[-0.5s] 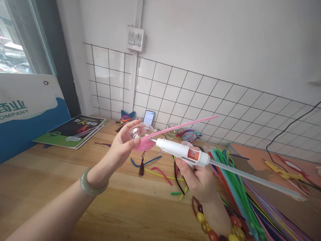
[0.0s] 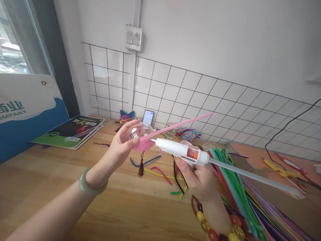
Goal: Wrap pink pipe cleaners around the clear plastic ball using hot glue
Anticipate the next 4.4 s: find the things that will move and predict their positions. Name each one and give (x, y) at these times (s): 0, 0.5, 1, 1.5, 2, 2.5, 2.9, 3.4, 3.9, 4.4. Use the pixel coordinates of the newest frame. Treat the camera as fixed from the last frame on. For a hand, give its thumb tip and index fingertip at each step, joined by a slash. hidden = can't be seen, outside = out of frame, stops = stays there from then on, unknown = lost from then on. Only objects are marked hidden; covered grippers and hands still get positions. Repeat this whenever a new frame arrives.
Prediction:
clear plastic ball with pink wrapping and tassel: (141, 137) (141, 137) (141, 137) (139, 134) (141, 136) (150, 147) stops
white hot glue gun: (183, 152) (184, 152) (184, 150) (175, 158) (154, 186) stops
pink pipe cleaner: (177, 126) (178, 125) (177, 124) (171, 117) (171, 122) (168, 148) (169, 149) (169, 150) (167, 149) (164, 146)
left hand: (140, 139)/(140, 121) (140, 139)/(139, 121) (139, 138)/(139, 121) (136, 133)/(138, 120) (139, 135)/(140, 123) (150, 147)/(150, 133) (149, 147)/(150, 132) (148, 147)/(150, 132) (147, 145)/(150, 133) (147, 143)/(149, 132)
right hand: (177, 158)/(176, 156) (178, 158)/(176, 155) (179, 156)/(176, 155) (180, 154)/(170, 168) unknown

